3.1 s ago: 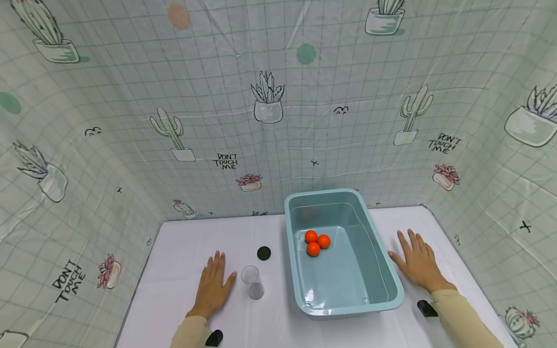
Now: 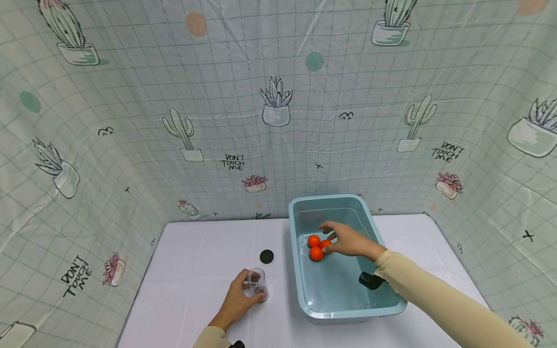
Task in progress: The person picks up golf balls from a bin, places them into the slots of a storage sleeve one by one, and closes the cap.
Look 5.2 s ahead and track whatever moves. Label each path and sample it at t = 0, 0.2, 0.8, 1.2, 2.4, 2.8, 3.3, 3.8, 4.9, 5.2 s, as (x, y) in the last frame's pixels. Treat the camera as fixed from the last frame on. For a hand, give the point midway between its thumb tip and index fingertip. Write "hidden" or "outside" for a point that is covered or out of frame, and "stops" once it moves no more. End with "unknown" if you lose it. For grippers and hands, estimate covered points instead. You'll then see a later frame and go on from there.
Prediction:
orange golf ball: (316, 253) (316, 253) (316, 253) (314, 253) (309, 261) (314, 253) (316, 242) (315, 240) (268, 263) (261, 270)
right hand: (322, 239) (319, 242) (315, 247) (315, 249) (311, 260) (315, 252) (317, 243) (314, 239) (270, 264) (263, 270)

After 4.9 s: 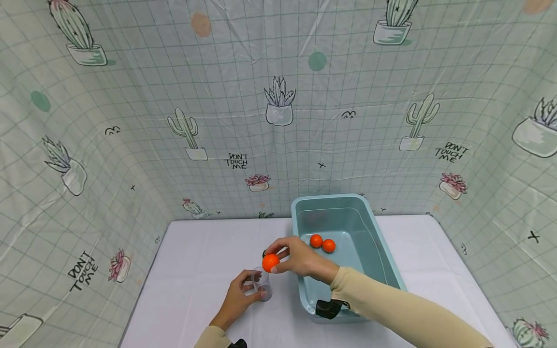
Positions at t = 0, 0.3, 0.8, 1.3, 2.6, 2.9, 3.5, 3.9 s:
orange golf ball: (271, 262) (264, 269) (261, 271) (258, 276) (264, 287) stops
right hand: (272, 262) (266, 268) (261, 270) (262, 272) (318, 229) (323, 228) (330, 229) (330, 233)

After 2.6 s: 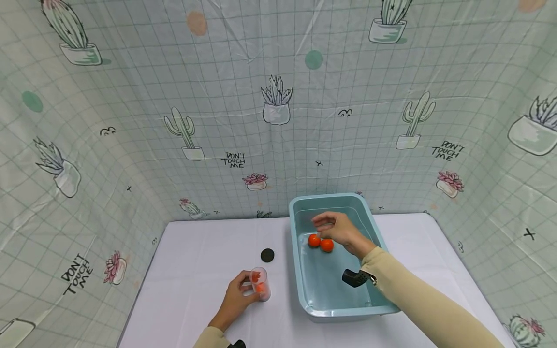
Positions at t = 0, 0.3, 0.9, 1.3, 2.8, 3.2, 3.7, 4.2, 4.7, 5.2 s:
orange golf ball: (327, 246) (327, 246) (327, 246) (327, 246) (317, 240) (315, 232) (311, 229) (296, 235) (273, 250) (261, 263)
right hand: (316, 228) (321, 227) (328, 228) (328, 232) (318, 242) (314, 233) (309, 230) (295, 235) (273, 251) (262, 264)

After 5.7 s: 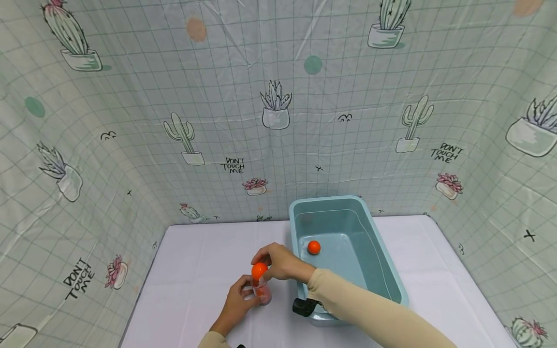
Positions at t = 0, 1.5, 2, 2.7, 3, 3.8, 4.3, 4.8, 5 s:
orange golf ball: (259, 271) (261, 287) stops
orange golf ball: (313, 247) (313, 247) (313, 247) (313, 247) (313, 247) (316, 248) (314, 250) (312, 236) (313, 233)
right hand: (260, 272) (299, 233) (311, 230) (319, 235) (317, 240) (316, 248) (314, 250) (312, 238) (313, 235)

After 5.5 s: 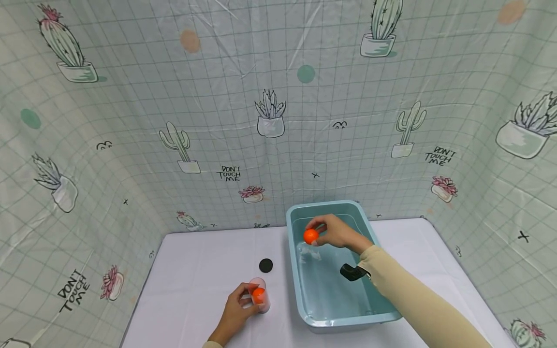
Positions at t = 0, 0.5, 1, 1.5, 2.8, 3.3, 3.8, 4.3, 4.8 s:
orange golf ball: (311, 236) (306, 246) (286, 261) (264, 272) (255, 290) (252, 291) (241, 292) stops
clear plastic storage sleeve: (259, 295) (259, 295) (259, 294) (259, 296) (259, 295) (256, 296) (244, 297) stops
left hand: (264, 294) (264, 294) (264, 293) (264, 292) (264, 293) (261, 294) (251, 295) stops
right hand: (311, 237) (306, 246) (287, 261) (266, 273) (259, 282) (257, 277) (247, 286) (251, 290) (263, 278)

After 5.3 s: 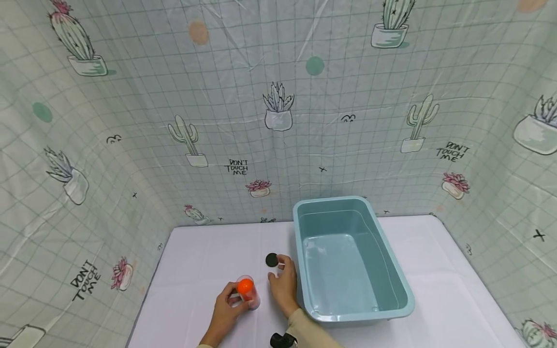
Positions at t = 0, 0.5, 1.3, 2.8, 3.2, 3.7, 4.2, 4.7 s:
clear plastic storage sleeve: (248, 292) (248, 292) (247, 293) (256, 291) (259, 292) stops
round black cap: (272, 260) (272, 260) (272, 259) (269, 264) (265, 271) (263, 280) stops
left hand: (253, 290) (253, 291) (253, 290) (262, 289) (266, 289) stops
right hand: (276, 263) (277, 259) (273, 258) (270, 260) (265, 267) (264, 276) stops

